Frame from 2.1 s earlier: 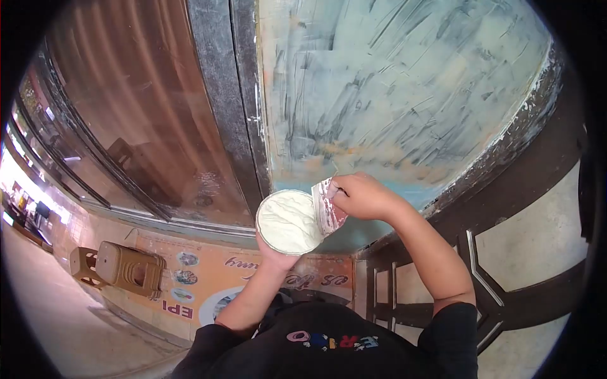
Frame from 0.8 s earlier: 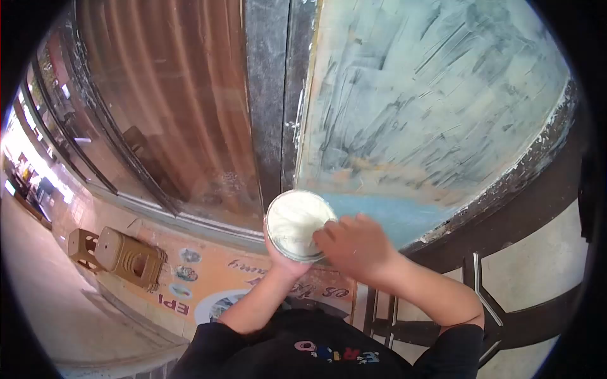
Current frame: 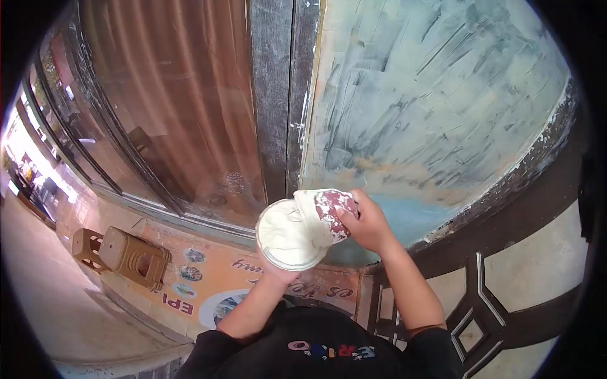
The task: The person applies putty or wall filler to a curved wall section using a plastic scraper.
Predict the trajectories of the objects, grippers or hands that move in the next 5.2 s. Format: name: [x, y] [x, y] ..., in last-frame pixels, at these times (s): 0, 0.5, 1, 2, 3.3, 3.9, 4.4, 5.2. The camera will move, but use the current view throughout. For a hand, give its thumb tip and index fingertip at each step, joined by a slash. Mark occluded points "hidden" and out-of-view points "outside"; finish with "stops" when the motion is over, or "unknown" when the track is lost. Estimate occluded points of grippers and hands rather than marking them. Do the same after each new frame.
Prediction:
round tub of white putty: [292, 235] [284, 229] [278, 233] [270, 243] [331, 256] [361, 262] [372, 264] [372, 260]
red plastic scraper: [327, 213] [337, 217] [344, 216] [344, 220] [400, 225] [422, 217] [420, 233] [406, 232]
left hand: [265, 222]/[295, 206] [257, 219]/[282, 203] [252, 222]/[281, 209] [248, 227]/[277, 220] [312, 240]/[339, 235] [345, 249]/[365, 240] [353, 253]/[373, 242] [353, 249]/[376, 239]
right hand: [338, 211]/[345, 208] [348, 229]/[349, 224] [350, 224]/[347, 219] [348, 224]/[342, 223] [407, 228]/[402, 225] [427, 221]/[422, 219] [424, 237]/[420, 237] [417, 239]/[407, 246]

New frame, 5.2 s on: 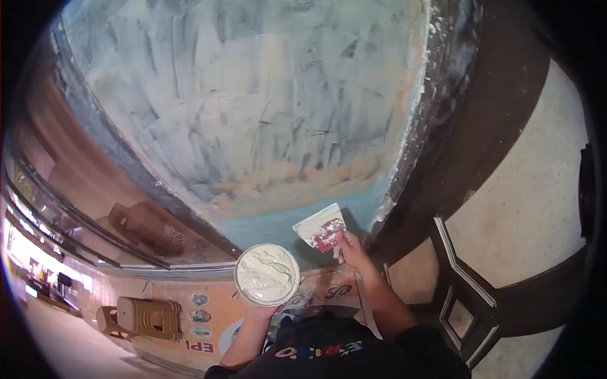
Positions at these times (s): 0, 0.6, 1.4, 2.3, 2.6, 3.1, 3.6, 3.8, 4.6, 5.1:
round tub of white putty: [267, 275] [215, 290] [187, 289] [187, 285] [197, 282] [223, 280] [258, 277] [267, 274] [290, 261] [299, 261]
red plastic scraper: [322, 228] [267, 253] [251, 217] [262, 222] [281, 240] [315, 244] [331, 230] [338, 216] [355, 219] [359, 211]
left hand: [241, 269]/[265, 253] [191, 290]/[208, 270] [167, 283]/[182, 271] [168, 274]/[186, 264] [179, 272]/[200, 264] [204, 267]/[226, 257] [235, 265]/[259, 254] [244, 264]/[267, 252] [266, 252]/[290, 239] [275, 250]/[301, 239]
right hand: [337, 232]/[331, 242] [278, 246]/[270, 232] [254, 219]/[258, 219] [268, 229]/[267, 229] [286, 240]/[287, 244] [323, 243]/[323, 246] [339, 232]/[336, 237] [347, 220]/[343, 226] [363, 225]/[361, 233] [367, 211]/[367, 214]

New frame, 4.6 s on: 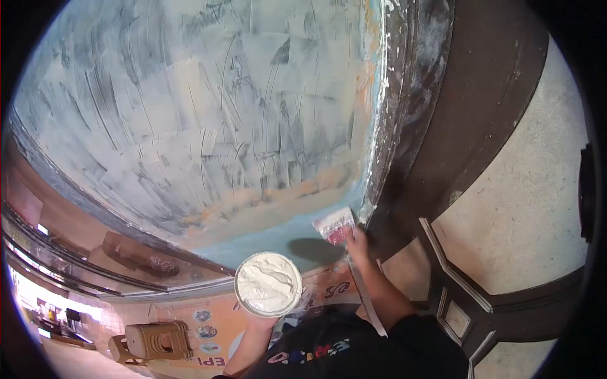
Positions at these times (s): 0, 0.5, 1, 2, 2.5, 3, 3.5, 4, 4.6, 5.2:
round tub of white putty: [268, 284] [276, 284] [265, 291] [199, 304] [183, 308] [183, 303] [182, 307] [184, 306] [184, 310] [185, 311]
red plastic scraper: [336, 226] [340, 216] [299, 240] [202, 284] [207, 287] [198, 285] [203, 272] [220, 265] [234, 261] [241, 257]
left hand: [243, 279]/[265, 263] [251, 277]/[275, 262] [236, 288]/[258, 271] [178, 304]/[189, 284] [168, 303]/[177, 288] [166, 298]/[177, 284] [167, 301]/[177, 289] [168, 301]/[179, 289] stops
right hand: [345, 231]/[344, 239] [348, 215]/[349, 217] [309, 247]/[313, 238] [218, 285]/[201, 269] [226, 292]/[213, 287] [212, 287]/[201, 281] [209, 281]/[217, 292] [223, 273]/[227, 278] [239, 268]/[241, 272] [246, 263]/[248, 267]

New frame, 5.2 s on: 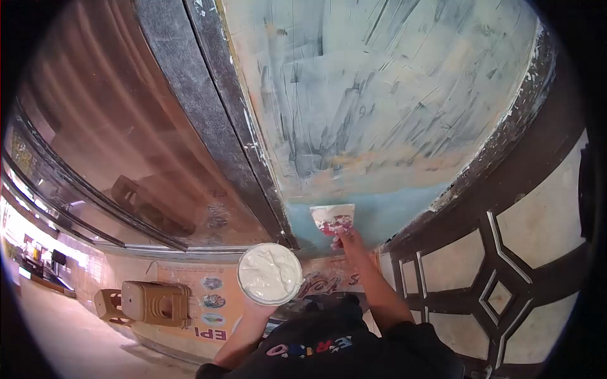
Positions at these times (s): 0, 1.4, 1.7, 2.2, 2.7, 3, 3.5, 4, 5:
round tub of white putty: [269, 274] [312, 274] [316, 278] [314, 283] [299, 282] [293, 277] [285, 277] [277, 280] [287, 277]
red plastic scraper: [333, 219] [350, 229] [348, 241] [349, 210] [342, 133] [320, 179] [297, 171] [319, 115] outside
left hand: [244, 265]/[267, 250] [284, 265]/[310, 248] [286, 275]/[308, 252] [284, 281]/[306, 258] [269, 279]/[292, 258] [265, 273]/[288, 253] [259, 272]/[280, 254] [249, 275]/[270, 255] [258, 274]/[283, 253]
right hand: [340, 226]/[336, 232] [368, 235]/[352, 235] [368, 231]/[353, 227] [368, 203]/[360, 188] [368, 130]/[372, 123] [345, 169]/[345, 161] [332, 165]/[328, 160] [349, 107]/[359, 96] unknown

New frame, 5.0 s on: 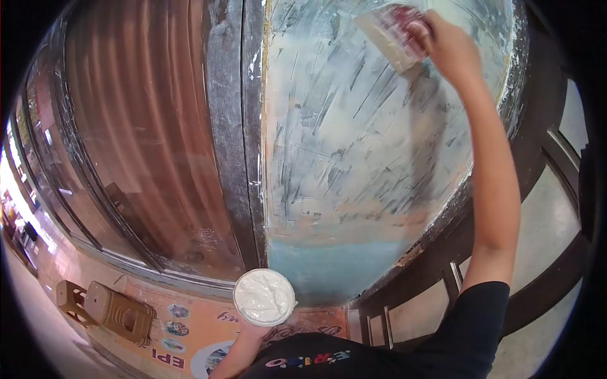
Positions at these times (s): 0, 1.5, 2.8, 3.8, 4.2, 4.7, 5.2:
round tub of white putty: [264, 298] [278, 301] [293, 293] [294, 290] [295, 291] [288, 292] [280, 294]
red plastic scraper: [395, 35] [459, 23] [436, 35] [448, 56] [420, 115] [348, 197] outside
left hand: [239, 290]/[263, 277] [252, 291]/[276, 278] [270, 284]/[295, 272] stops
right hand: [415, 26]/[425, 24] [475, 29]/[477, 24] [450, 59]/[447, 44] [454, 86]/[448, 70] [434, 136]/[428, 124] [361, 207]/[352, 195] outside

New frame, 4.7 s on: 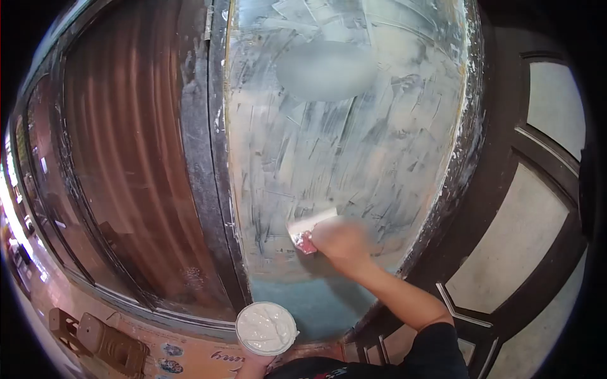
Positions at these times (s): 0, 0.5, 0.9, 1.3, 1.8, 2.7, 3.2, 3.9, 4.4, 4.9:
round tub of white putty: [266, 323] [258, 324] [239, 325] [233, 326] [232, 325] [237, 323] [236, 327] [234, 329] [232, 330] [234, 323]
red plastic scraper: [311, 232] [267, 16] [244, 122] [254, 28] [257, 58] [282, 129] [270, 210] [274, 278] [283, 290] [284, 273]
right hand: [325, 240]/[314, 230] [299, 29]/[285, 18] [262, 134]/[255, 128] [275, 45]/[263, 36] [282, 68]/[268, 60] [297, 152]/[291, 145] [291, 223]/[282, 217] [288, 294]/[280, 287] [293, 303]/[286, 296] [292, 279]/[294, 267]

